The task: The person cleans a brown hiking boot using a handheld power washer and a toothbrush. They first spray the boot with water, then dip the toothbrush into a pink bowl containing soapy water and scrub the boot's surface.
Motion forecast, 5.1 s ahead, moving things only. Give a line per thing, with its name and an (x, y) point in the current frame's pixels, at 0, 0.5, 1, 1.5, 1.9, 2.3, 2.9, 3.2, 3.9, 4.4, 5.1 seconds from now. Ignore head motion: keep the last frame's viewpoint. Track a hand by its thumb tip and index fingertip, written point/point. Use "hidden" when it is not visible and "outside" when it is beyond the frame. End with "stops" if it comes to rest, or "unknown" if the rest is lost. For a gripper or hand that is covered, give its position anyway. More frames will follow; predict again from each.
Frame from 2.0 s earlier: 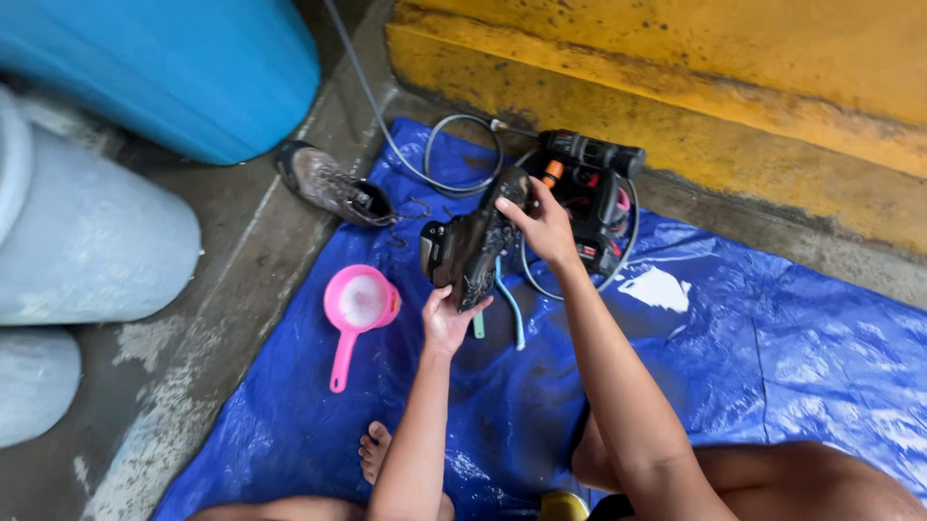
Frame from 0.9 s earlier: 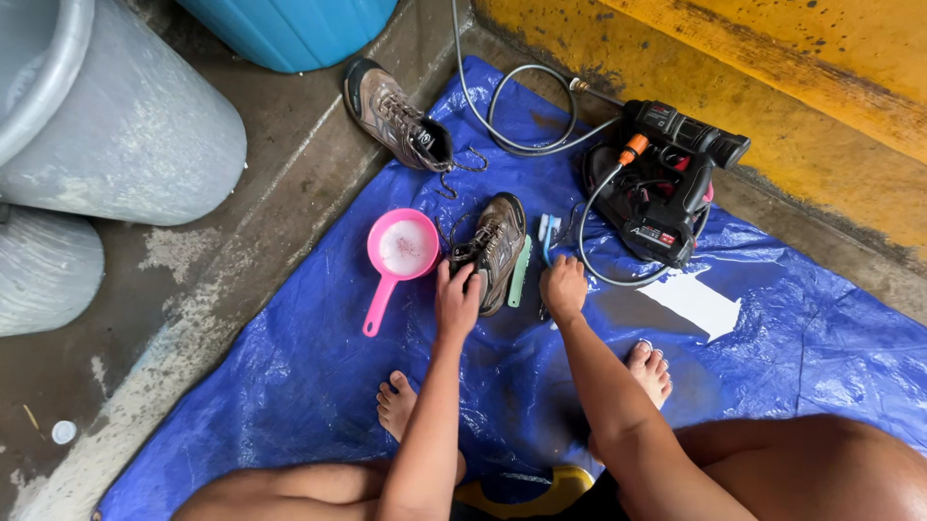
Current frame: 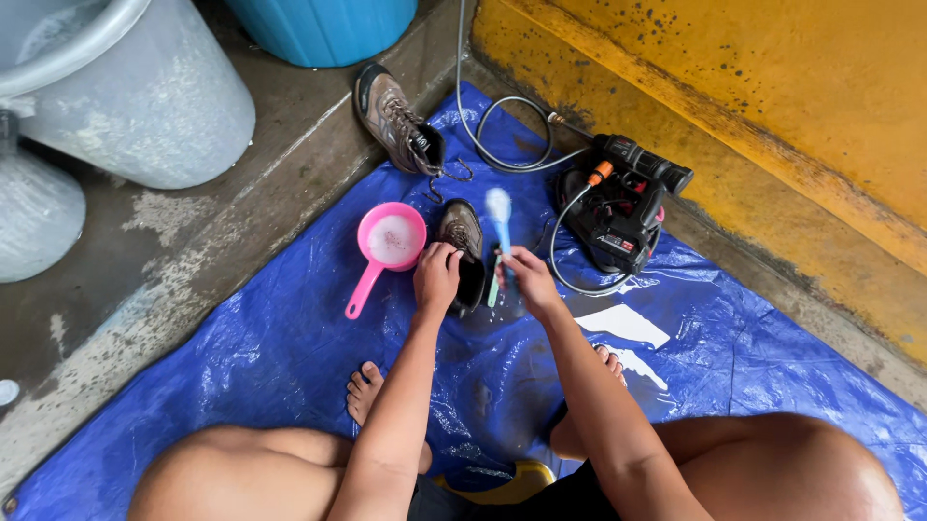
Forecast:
brown hiking boot: (461, 253) (460, 281) (460, 281) (457, 248) (459, 259) (452, 247) (454, 258) (454, 242) (453, 272) stops
blue scrub brush: (503, 236) (493, 261) (514, 262) (525, 235) (525, 244) (516, 276) (464, 227) (408, 236) (395, 243) (401, 249) (404, 247)
left hand: (459, 252)/(455, 255) (497, 251)/(476, 203) (497, 239)/(496, 220) (471, 250)/(470, 235) (477, 252)/(473, 239) (505, 246)/(499, 221) (458, 281)/(454, 251) (463, 278)/(459, 254) (415, 264)/(413, 260) (410, 268)/(410, 269) (410, 272)/(412, 274)
right hand: (499, 255)/(495, 254) (505, 276)/(502, 271) (528, 278)/(524, 271) (539, 261)/(536, 250) (531, 259)/(535, 253) (523, 285)/(515, 279) (485, 260)/(482, 240) (436, 253)/(438, 249) (430, 247)/(437, 250) stops

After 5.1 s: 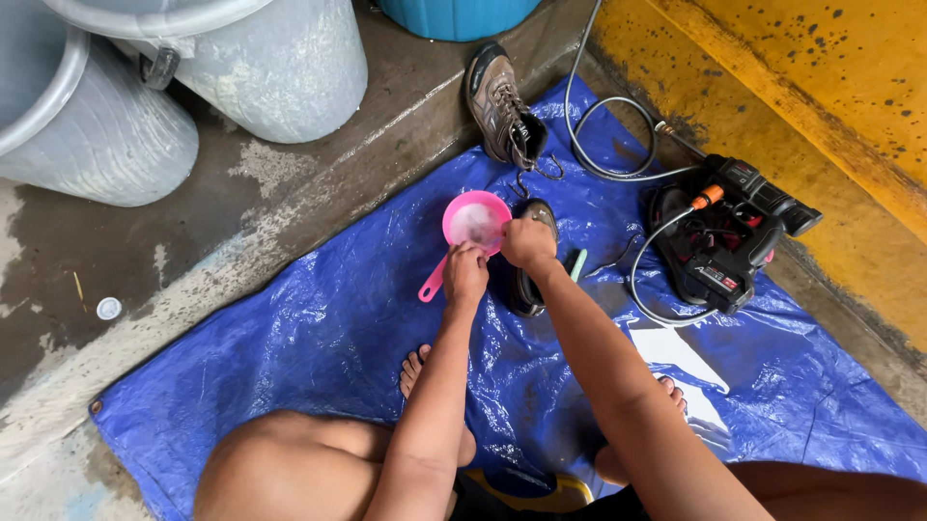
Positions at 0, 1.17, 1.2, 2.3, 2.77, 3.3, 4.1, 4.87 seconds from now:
blue scrub brush: (495, 236) (581, 242) (581, 250) (549, 284) stops
left hand: (483, 258)/(484, 260) (536, 238)/(537, 234) (533, 235)/(535, 232) (539, 262)/(548, 260) (537, 306)/(546, 267) stops
right hand: (505, 236)/(506, 241) (616, 262)/(610, 252) (619, 266)/(611, 256) (560, 307)/(558, 294) (556, 315)/(550, 291) (560, 307)/(553, 283) (565, 309)/(557, 291) (553, 304)/(555, 295)

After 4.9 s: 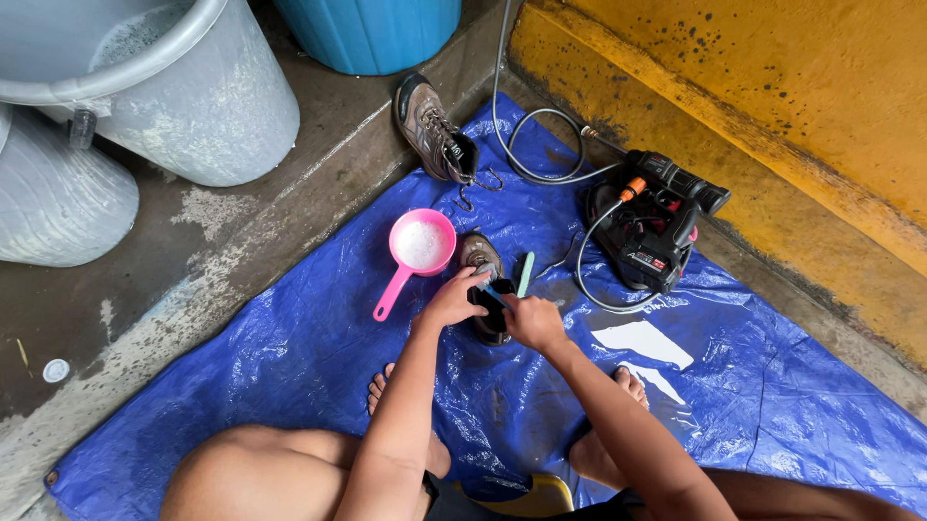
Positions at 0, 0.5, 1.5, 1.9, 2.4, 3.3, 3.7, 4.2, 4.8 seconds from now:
right hand: (504, 310)/(505, 300) (496, 308)/(496, 298) (507, 316)/(496, 298) (499, 307)/(502, 285) (492, 303)/(498, 291) (493, 294)/(500, 290) (488, 309)/(492, 316) (493, 303)/(492, 317) (501, 295)/(499, 307)

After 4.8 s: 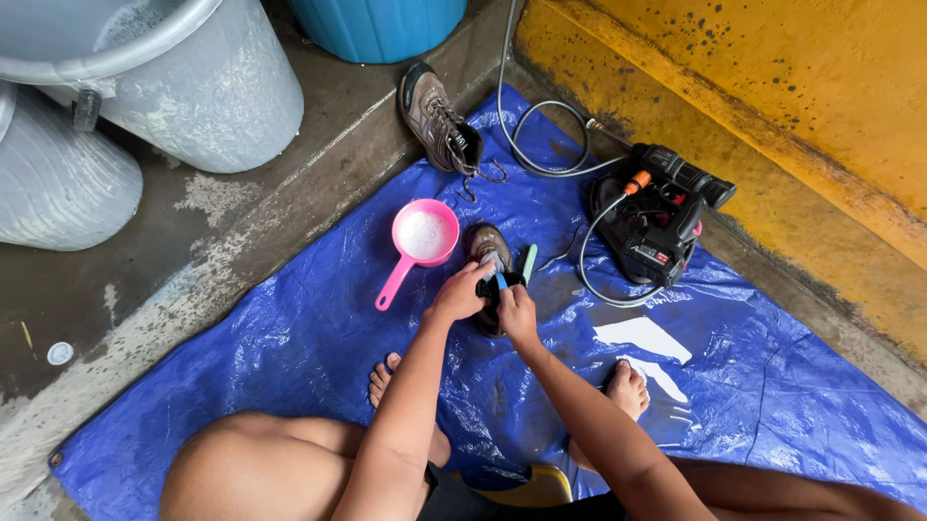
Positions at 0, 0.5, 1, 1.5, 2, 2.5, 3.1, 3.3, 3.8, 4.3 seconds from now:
blue scrub brush: (501, 282) (506, 284) (515, 286) (466, 240) (448, 240) (487, 243) (497, 290) (497, 301) stops
right hand: (505, 288)/(502, 300) (501, 294)/(514, 300) (537, 305)/(546, 300) (497, 243)/(501, 241) (462, 241)/(468, 243) (527, 245)/(524, 240) (503, 296)/(511, 301) (497, 314)/(511, 309) (513, 314)/(513, 309) (513, 314)/(515, 311)

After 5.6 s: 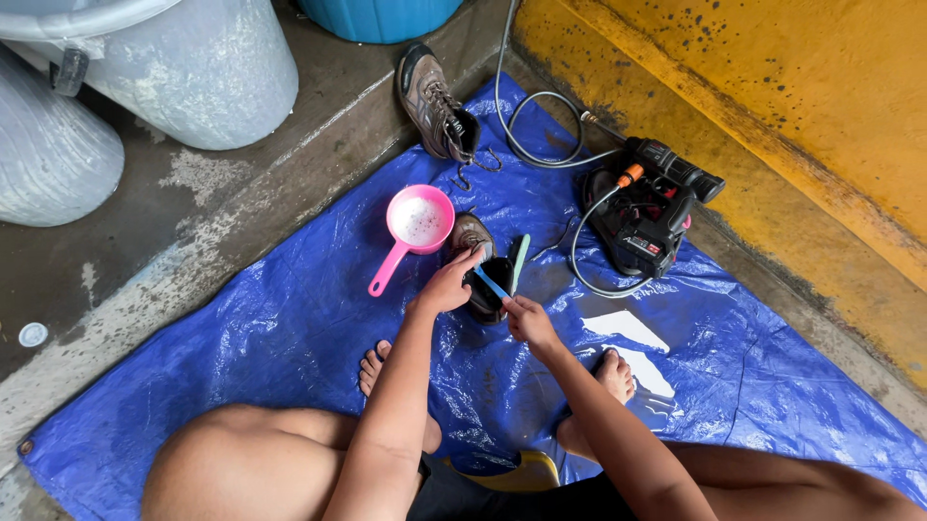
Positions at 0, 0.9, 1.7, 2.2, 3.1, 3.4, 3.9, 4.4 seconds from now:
blue scrub brush: (492, 285) (490, 275) (487, 273) (490, 275) (504, 272) (499, 264) (494, 268) (502, 265)
left hand: (470, 287)/(489, 246) (467, 289)/(486, 247) (475, 279)/(486, 248) (471, 283)/(479, 249) (475, 265)/(491, 249) (472, 262)/(480, 227) (476, 261)/(488, 253) (473, 262)/(488, 248)
right hand: (505, 296)/(502, 312) (491, 280)/(482, 290) (494, 298)/(493, 280) (498, 305)/(495, 284) (527, 301)/(528, 297) (519, 278)/(519, 277) (512, 270)/(517, 268) (521, 260)/(530, 261)

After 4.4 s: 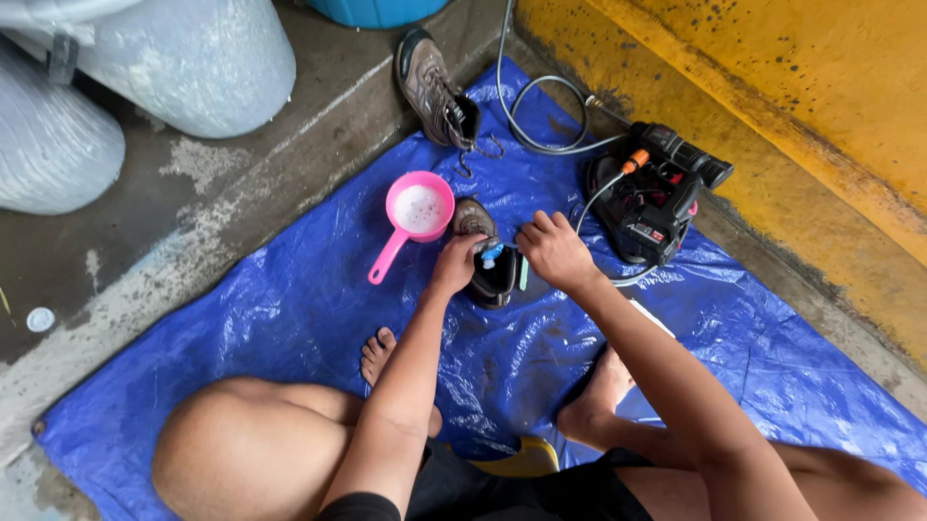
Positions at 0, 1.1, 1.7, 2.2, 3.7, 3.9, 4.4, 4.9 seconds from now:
blue scrub brush: (500, 249) (490, 254) (488, 247) (493, 244) (485, 243) (484, 248) stops
left hand: (472, 248)/(488, 233) (480, 239)/(492, 231) (471, 240)/(488, 230) (466, 233)/(481, 225) (474, 243)/(465, 219) stops
right hand: (519, 244)/(529, 245) (507, 250)/(515, 248) (507, 240)/(518, 240) (518, 240)/(530, 240) (487, 278)/(484, 253) (488, 283)/(485, 260) stops

